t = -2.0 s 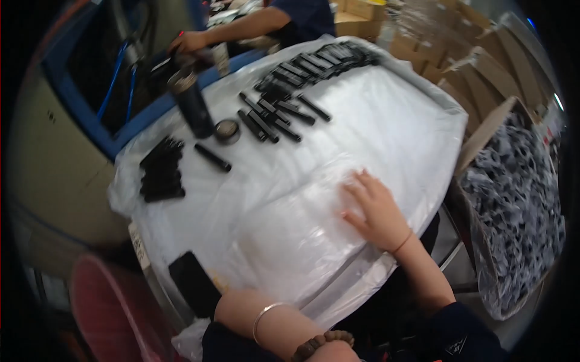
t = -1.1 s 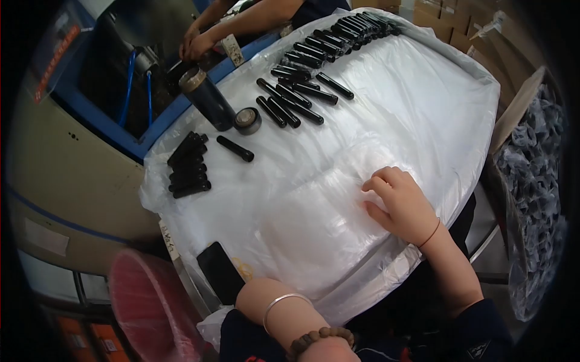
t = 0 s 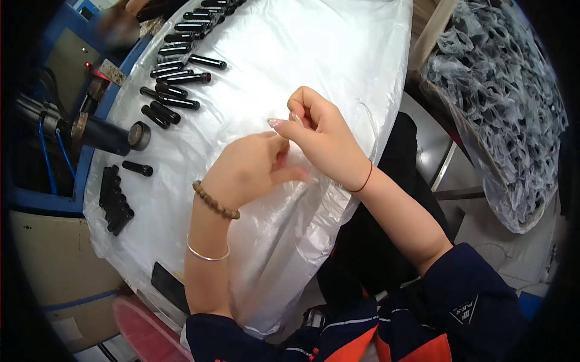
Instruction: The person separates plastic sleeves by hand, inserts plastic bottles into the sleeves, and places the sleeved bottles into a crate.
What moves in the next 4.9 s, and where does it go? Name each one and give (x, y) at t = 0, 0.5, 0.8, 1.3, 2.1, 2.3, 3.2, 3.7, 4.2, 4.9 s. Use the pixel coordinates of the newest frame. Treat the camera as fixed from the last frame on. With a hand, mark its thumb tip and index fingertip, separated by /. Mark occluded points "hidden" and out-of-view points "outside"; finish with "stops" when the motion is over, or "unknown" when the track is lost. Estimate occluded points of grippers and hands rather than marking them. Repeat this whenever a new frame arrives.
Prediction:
left hand: (303, 177)/(275, 164) (285, 147)/(276, 155) (285, 144)/(283, 139) (293, 146)/(285, 137) (300, 203)/(282, 189) (256, 218)/(266, 218) (188, 233)/(226, 228) (181, 233)/(233, 237) unknown
right hand: (278, 125)/(301, 123) (274, 127)/(294, 126) (278, 120)/(295, 120) (279, 121)/(296, 122) (244, 137)/(272, 137) (203, 157)/(236, 143) (206, 242)/(215, 215) (211, 226)/(218, 206) (209, 221)/(217, 208) (210, 223)/(215, 211)

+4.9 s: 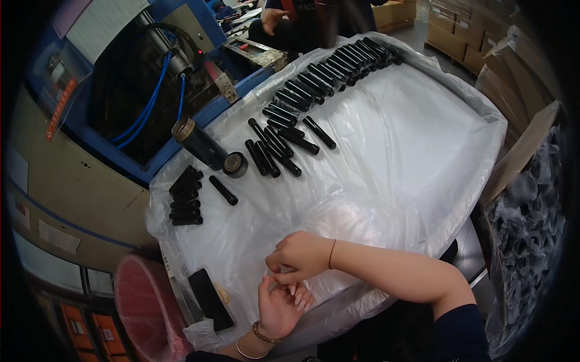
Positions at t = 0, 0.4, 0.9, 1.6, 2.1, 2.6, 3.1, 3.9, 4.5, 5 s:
amber plastic bottle: hidden (400, 98) (400, 98) (400, 101) (418, 125) (314, 162) (336, 172) (315, 167) (315, 184) (327, 240)
clear plastic sleeve: hidden hidden hidden hidden hidden (332, 236) (303, 236) (294, 219) (283, 226) (324, 248)
left hand: (263, 271)/(288, 293) (264, 272)/(289, 292) (288, 294)/(309, 298) (343, 301)/(338, 274) (348, 269)/(338, 259) (326, 238)/(320, 242) (308, 225)/(304, 223) (303, 222)/(282, 203) (298, 218)/(257, 194) (338, 238)/(284, 197)
right hand: (276, 279)/(282, 270) (278, 277)/(283, 270) (335, 125)/(336, 105) (394, 79)/(399, 74) (399, 93)/(410, 88) (352, 120)/(347, 131) (369, 118)/(361, 136) (358, 130)/(359, 138) (348, 149)/(356, 153) (323, 216)/(333, 209)

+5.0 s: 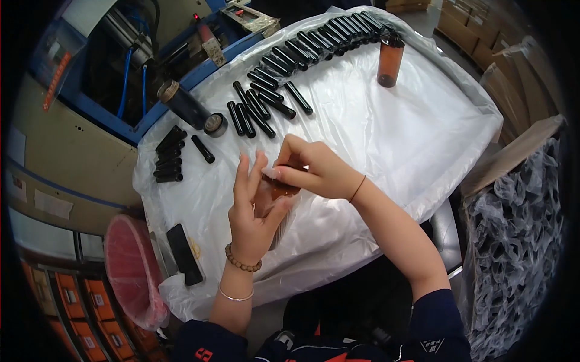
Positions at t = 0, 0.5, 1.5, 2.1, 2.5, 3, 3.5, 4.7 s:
amber plastic bottle: (277, 199) (287, 190) hidden hidden hidden hidden hidden hidden
left hand: (290, 199)/(240, 153) (290, 226)/(261, 174) (322, 230)/(317, 196) (317, 223)/(311, 204) (319, 224)/(305, 216) (306, 208)/(299, 210) (310, 211)/(302, 215) (308, 203)/(306, 203)
right hand: (271, 174)/(287, 169) (300, 153)/(305, 148) unknown

